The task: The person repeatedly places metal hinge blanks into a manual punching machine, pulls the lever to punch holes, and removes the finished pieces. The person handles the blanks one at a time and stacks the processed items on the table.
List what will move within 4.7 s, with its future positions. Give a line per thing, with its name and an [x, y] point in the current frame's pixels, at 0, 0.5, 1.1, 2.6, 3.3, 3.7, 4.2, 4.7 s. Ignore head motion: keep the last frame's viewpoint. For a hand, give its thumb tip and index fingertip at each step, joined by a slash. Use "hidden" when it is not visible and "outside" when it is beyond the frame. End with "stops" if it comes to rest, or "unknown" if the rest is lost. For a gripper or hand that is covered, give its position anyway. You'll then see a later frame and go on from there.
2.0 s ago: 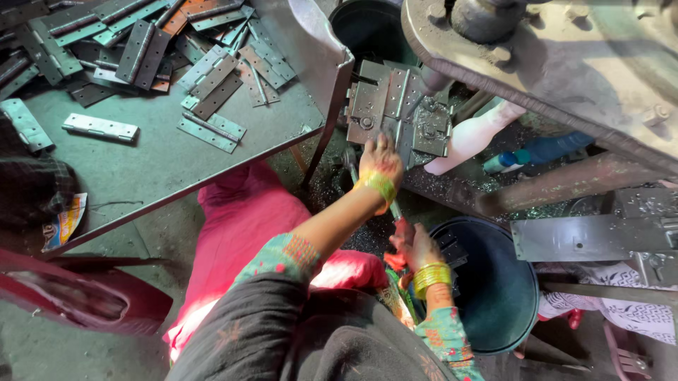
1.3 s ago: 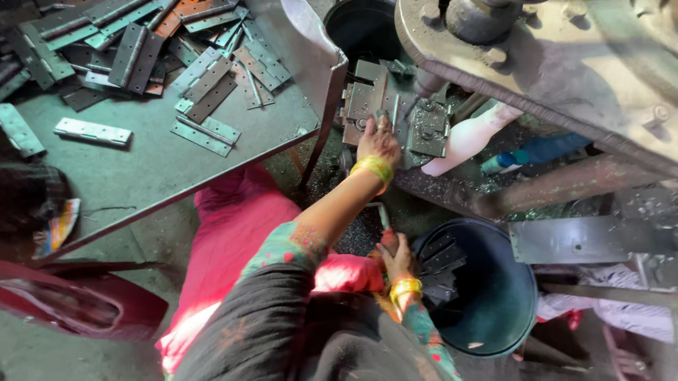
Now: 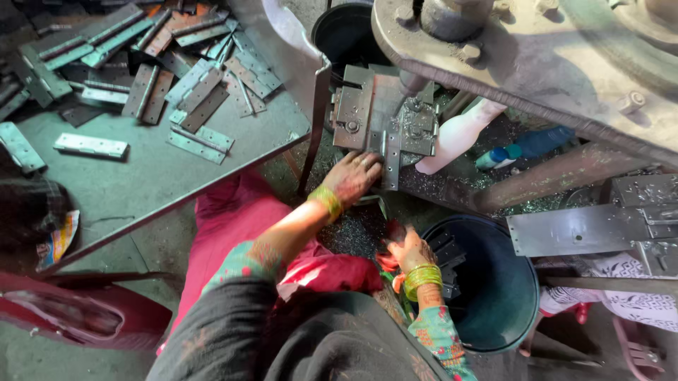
bent metal lever with red grip: [382, 210] [387, 212] [388, 212] [385, 217] [394, 219] [388, 215] [389, 208] [387, 217]
steel hinge: [383, 157] [382, 145] [384, 122] [387, 94] stops
steel hinge: [203, 99] [203, 99] [203, 99] [203, 99] [217, 104] [328, 138] [386, 150] [385, 135]
steel hinge: [190, 83] [190, 83] [190, 83] [190, 83] [203, 126] [235, 140] stops
left hand: [385, 168]/[391, 153] [387, 160]/[382, 154] [383, 153]/[378, 151] [373, 128]/[374, 122] [214, 110]/[207, 101] [308, 151]/[315, 138] [382, 170]/[385, 151] [379, 150]/[379, 148]
right hand: [385, 240]/[403, 228] [386, 241]/[407, 227] [385, 245]/[403, 237] [381, 248]/[398, 237] [395, 250]/[412, 238] [385, 246]/[400, 238] [392, 241]/[404, 230] [385, 247]/[409, 235]

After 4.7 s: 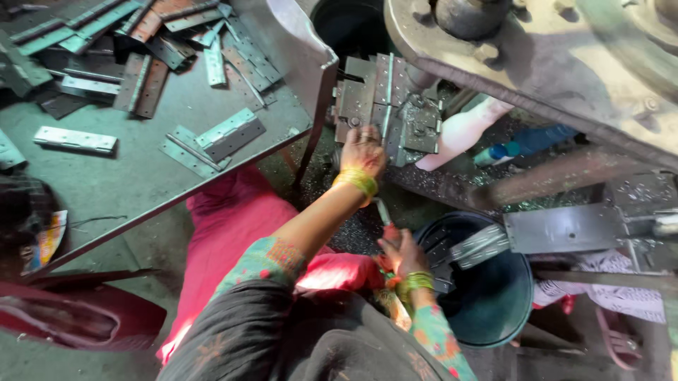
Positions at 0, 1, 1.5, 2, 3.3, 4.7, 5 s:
steel hinge: [385, 130] [388, 91] [385, 148] [389, 137] [390, 101] [389, 87] [389, 87]
steel hinge: [231, 133] [231, 133] [231, 133] [231, 133] [231, 133] [269, 122] [387, 143]
left hand: [378, 144]/[377, 142] [380, 118]/[378, 107] [376, 167]/[386, 149] [383, 154]/[381, 138] [384, 125]/[381, 123] [275, 139]/[275, 127] [384, 163]/[386, 139]

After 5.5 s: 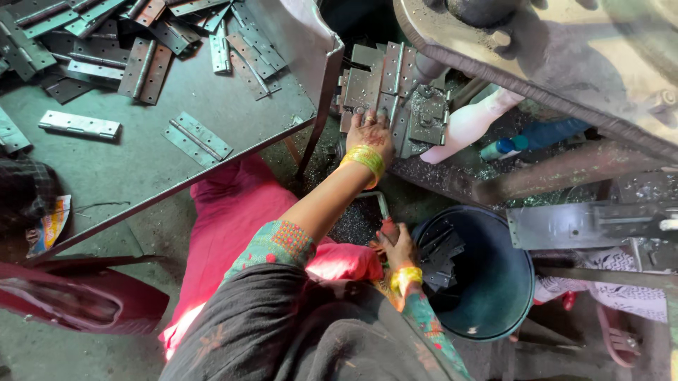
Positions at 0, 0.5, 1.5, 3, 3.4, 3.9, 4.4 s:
steel hinge: [392, 121] [393, 103] [398, 81] [393, 118] [394, 103] [397, 92] [397, 76]
left hand: [382, 141]/[382, 128] [390, 127]/[384, 118] [390, 109]/[387, 96] [386, 140]/[385, 128] [389, 137]/[386, 128] [393, 118]/[390, 104] [382, 112]/[386, 94]
right hand: [376, 232]/[398, 221] [383, 229]/[400, 223] [389, 236]/[406, 234] [379, 231]/[390, 223] [380, 230]/[394, 221] [377, 231]/[395, 222] [384, 232]/[396, 229]

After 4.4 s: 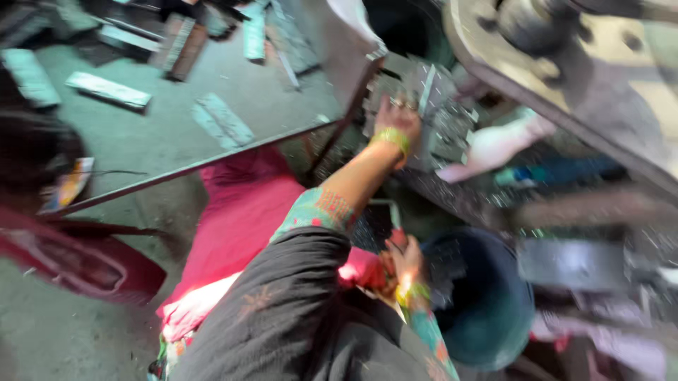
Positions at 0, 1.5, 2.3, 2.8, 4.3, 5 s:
steel hinge: [222, 122] [414, 137] [420, 111] [425, 94] [415, 133] [425, 105]
left hand: [405, 122]/[411, 105] [409, 151]/[408, 136] [408, 141]/[408, 130] [417, 120]/[414, 108] [406, 147]/[404, 140] [413, 135]/[409, 127]

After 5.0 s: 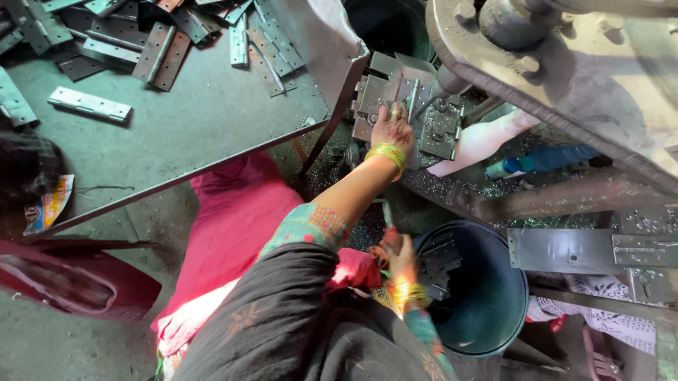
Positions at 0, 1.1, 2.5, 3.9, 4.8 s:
steel hinge: [279, 49] [283, 45] [401, 145] [407, 110] [411, 91]
left hand: [402, 133]/[397, 124] [286, 55]/[294, 33] [389, 164]/[391, 149] [400, 139]/[396, 132] [397, 125]/[395, 111]
right hand: [387, 238]/[402, 231] [398, 245]/[404, 243] [390, 238]/[405, 226] stops

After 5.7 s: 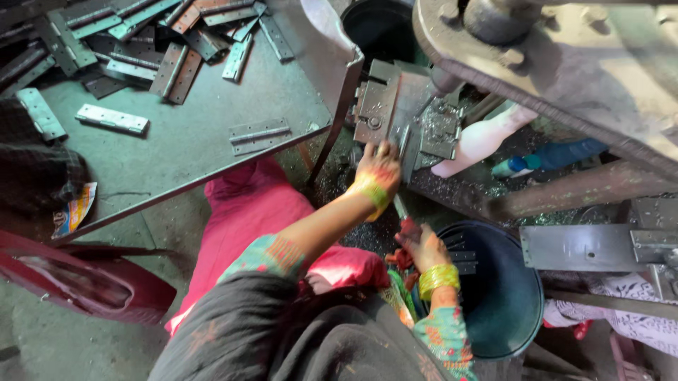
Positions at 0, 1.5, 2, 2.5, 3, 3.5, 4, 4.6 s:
steel hinge: [403, 148] [414, 92] [413, 91] [413, 91] [413, 91] [413, 91] [413, 91] hidden
steel hinge: [261, 137] [261, 137] [265, 135] [273, 126] [274, 125] [406, 142] [409, 128] [414, 106]
left hand: [396, 164]/[398, 150] [407, 124]/[406, 107] [266, 134]/[265, 113] [263, 121]/[261, 106] [268, 124]/[269, 111] [397, 153]/[397, 135] [400, 153]/[399, 145] [407, 136]/[403, 122]

